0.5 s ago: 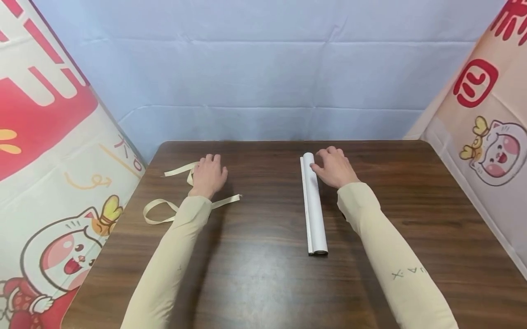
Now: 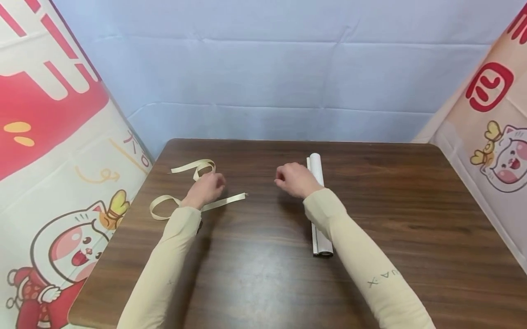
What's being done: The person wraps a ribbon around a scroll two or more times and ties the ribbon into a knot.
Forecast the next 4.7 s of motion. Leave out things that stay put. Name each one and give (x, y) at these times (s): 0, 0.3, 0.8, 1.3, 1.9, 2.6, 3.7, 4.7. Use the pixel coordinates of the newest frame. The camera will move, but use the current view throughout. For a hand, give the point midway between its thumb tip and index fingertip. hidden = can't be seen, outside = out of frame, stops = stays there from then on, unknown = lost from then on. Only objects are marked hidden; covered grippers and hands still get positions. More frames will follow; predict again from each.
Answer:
cream satin ribbon: (196, 177) (196, 177) (197, 191) (193, 194) (190, 199) (193, 207) (194, 212) (233, 201)
white rolled scroll: (319, 192) (319, 192) (319, 192) (319, 192) (319, 192) (319, 192) (326, 200) (349, 201)
left hand: (229, 186) (223, 194) (225, 201) (232, 202) (238, 206) (245, 212) (244, 216) (236, 209)
right hand: (282, 182) (251, 198) (234, 206) (235, 209) (256, 208) (276, 204) (298, 202) (320, 205)

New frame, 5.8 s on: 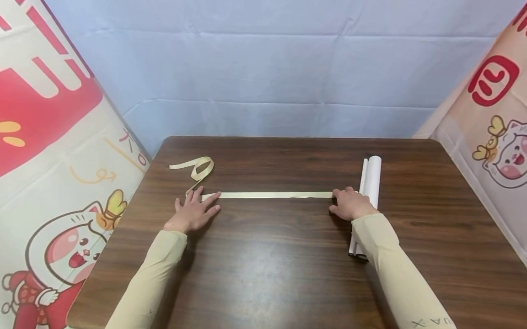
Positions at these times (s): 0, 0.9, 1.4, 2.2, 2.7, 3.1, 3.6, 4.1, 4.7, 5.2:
white rolled scroll: (369, 198) (376, 199) (377, 200) (386, 201) (393, 202) (397, 202) stops
left hand: (224, 199) (199, 197) (186, 197) (187, 190) (190, 185) (184, 184) stops
right hand: (338, 201) (344, 201) (345, 202) (353, 202) (362, 202) (366, 203) (368, 203) (368, 203) (369, 202) (379, 193)

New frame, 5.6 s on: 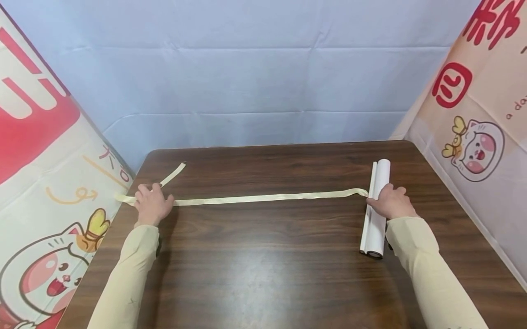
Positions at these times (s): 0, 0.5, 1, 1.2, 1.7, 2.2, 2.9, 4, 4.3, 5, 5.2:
white rolled scroll: (376, 207) (376, 206) (375, 206) (375, 206) (378, 206) (378, 206) (377, 198) (335, 191) (321, 190) (294, 193) (286, 193)
left hand: (171, 191) (185, 193) (194, 198) (201, 200) (215, 204) (219, 207) stops
right hand: (385, 195) (380, 206) (381, 208) (382, 208) (383, 208) (382, 209) (382, 199) (341, 191) (328, 190) (299, 193) (291, 193)

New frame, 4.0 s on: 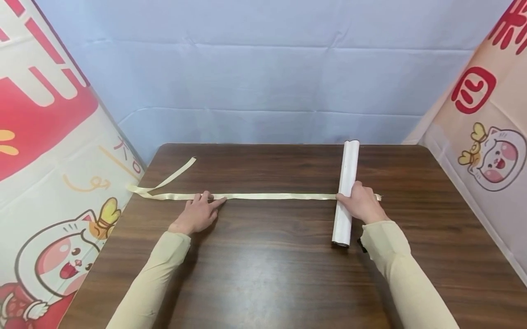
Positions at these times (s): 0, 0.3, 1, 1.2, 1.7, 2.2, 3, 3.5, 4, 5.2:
white rolled scroll: (346, 193) (332, 191) (304, 192) (295, 192) (279, 193) (270, 196) (265, 198) (264, 199) stops
right hand: (352, 194) (338, 192) (309, 193) (300, 192) (284, 194) (275, 198) (271, 199) (270, 199) (269, 201) (279, 193)

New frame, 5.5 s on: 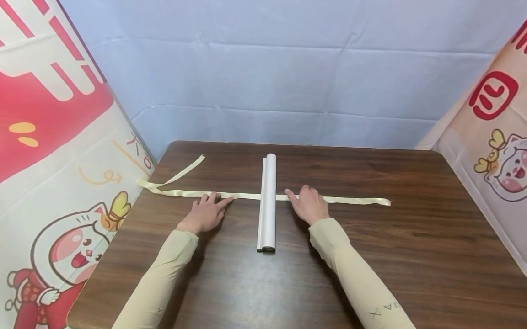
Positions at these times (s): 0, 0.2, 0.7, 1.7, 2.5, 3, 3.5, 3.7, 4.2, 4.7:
cream satin ribbon: (237, 196) (237, 196) (237, 196) (238, 196) (244, 196) (251, 196) (256, 198) (278, 199) (282, 199) (285, 200)
right hand: (302, 191) (319, 191) (365, 193) (377, 201) (388, 208) (406, 209) (427, 209) (432, 208) (450, 205) (456, 197)

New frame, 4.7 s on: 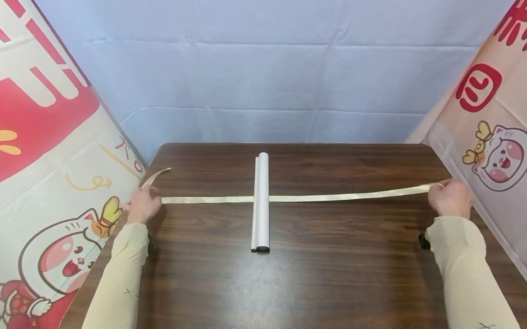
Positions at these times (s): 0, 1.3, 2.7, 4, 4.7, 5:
cream satin ribbon: (278, 198) (276, 200) (275, 199) (251, 198) stops
left hand: (163, 195) (234, 178) (275, 177) (192, 171) (167, 183) (160, 192)
right hand: (445, 189) (325, 174) (284, 184) (275, 208) (272, 220) (272, 220)

